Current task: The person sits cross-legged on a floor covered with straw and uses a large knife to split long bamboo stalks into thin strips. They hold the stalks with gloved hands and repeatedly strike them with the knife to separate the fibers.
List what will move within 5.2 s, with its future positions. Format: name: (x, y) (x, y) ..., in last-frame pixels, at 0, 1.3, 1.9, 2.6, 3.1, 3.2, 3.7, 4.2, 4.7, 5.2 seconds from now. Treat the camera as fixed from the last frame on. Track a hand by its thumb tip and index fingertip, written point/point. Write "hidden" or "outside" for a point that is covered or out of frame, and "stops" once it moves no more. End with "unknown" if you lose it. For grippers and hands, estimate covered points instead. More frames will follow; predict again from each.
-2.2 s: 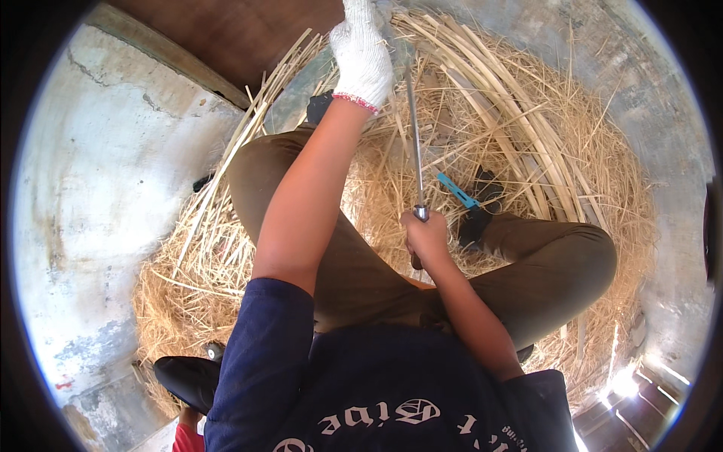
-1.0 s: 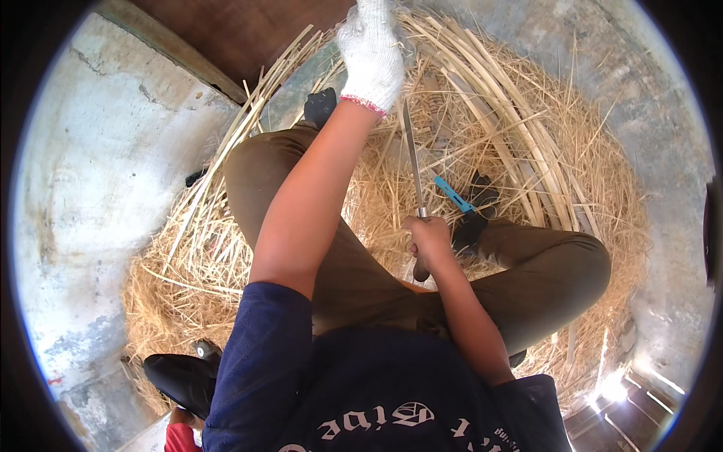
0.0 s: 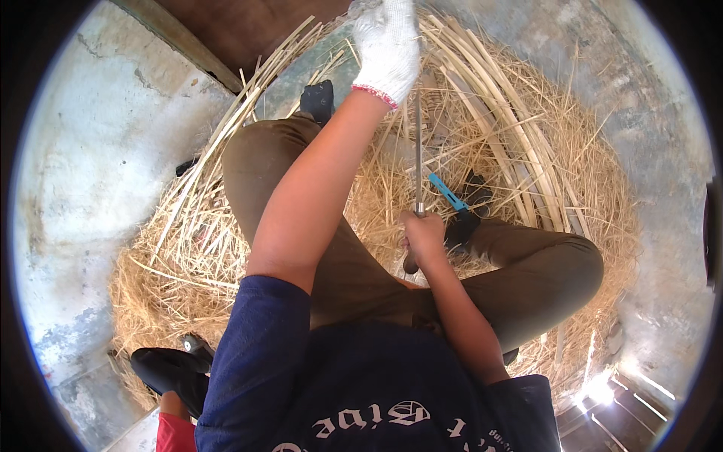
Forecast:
long thin bamboo strip: (406, 113) (402, 118) hidden hidden (407, 121) (409, 121) (406, 120) (403, 119) (408, 82) (389, 62)
left hand: outside/(420, 6) outside/(418, 14) (432, 3)/(436, 33) outside/(429, 7) outside/(427, 10) outside/(428, 11) (428, 8)/(424, 12) outside/(411, 9) outside/(348, 3) outside/(318, 6)

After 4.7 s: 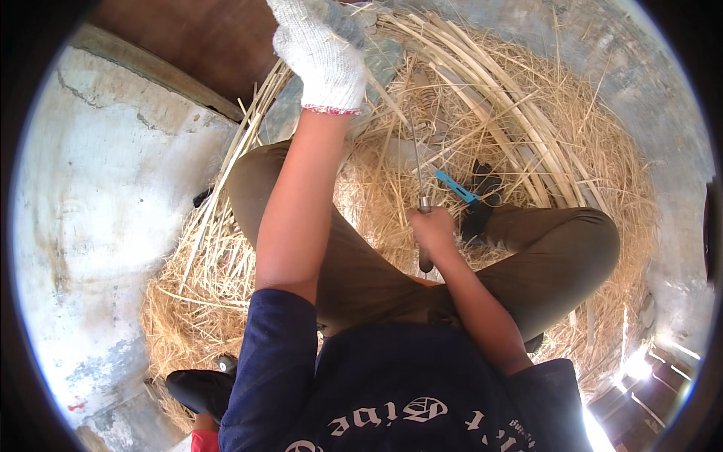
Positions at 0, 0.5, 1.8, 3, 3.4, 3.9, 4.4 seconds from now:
large steel knife with wooden handle: (420, 181) (418, 179) (422, 172) (435, 177) (398, 169) (434, 178) (410, 162)
long thin bamboo strip: (378, 88) (353, 75) (277, 65) (285, 70) (279, 71) (271, 75) (240, 96)
left hand: outside/(305, 28) (208, 11)/(278, 38) (89, 110)/(177, 84) (63, 139)/(165, 98) (69, 128)/(165, 97) (63, 153)/(146, 117) (33, 223)/(111, 188)

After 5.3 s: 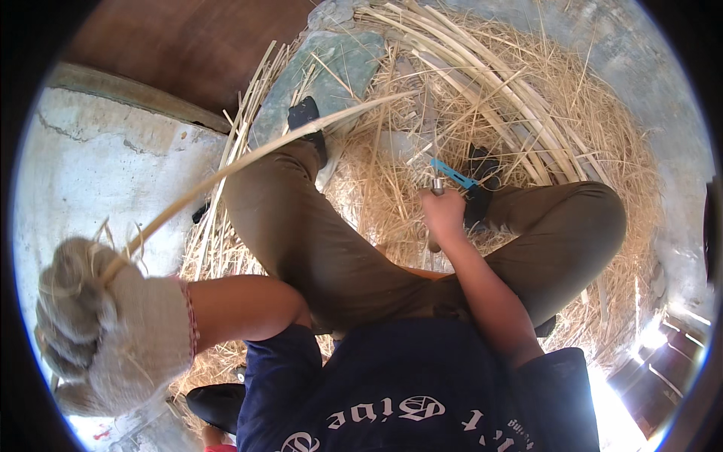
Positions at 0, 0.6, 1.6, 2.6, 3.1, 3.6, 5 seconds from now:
large steel knife with wooden handle: (435, 164) (426, 176) (428, 154) (409, 167) (414, 166) stops
long thin bamboo strip: (209, 183) (252, 108) (357, 88) (349, 82) (339, 80) (339, 76) (333, 73)
left hand: (76, 392)/(95, 358) (54, 163)/(136, 155) outside/(291, 5) outside/(272, 34) outside/(265, 40) outside/(271, 34) (192, 2)/(265, 35)
right hand: (422, 193)/(426, 201) (408, 202)/(414, 212) (408, 204)/(415, 217) (410, 215)/(421, 228) (409, 213)/(422, 228) (410, 212)/(420, 228) (403, 216)/(416, 230)

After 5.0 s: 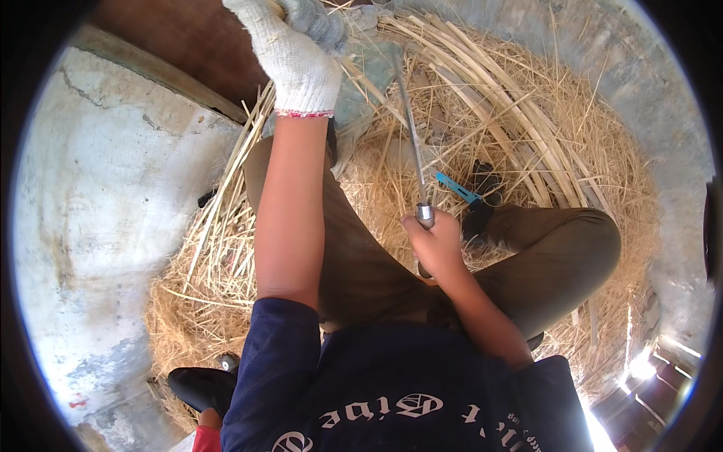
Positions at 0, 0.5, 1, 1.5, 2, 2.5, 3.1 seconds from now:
large steel knife with wooden handle: (418, 167) (416, 177) (419, 170) (423, 169) (419, 170) (419, 183) (414, 182)
long thin bamboo strip: (354, 73) (369, 86) (367, 87) (365, 84) (363, 71) (363, 80) (354, 82)
left hand: outside/(298, 32) outside/(314, 23) outside/(313, 18) outside/(306, 22) outside/(314, 15) outside/(315, 17) outside/(303, 25)

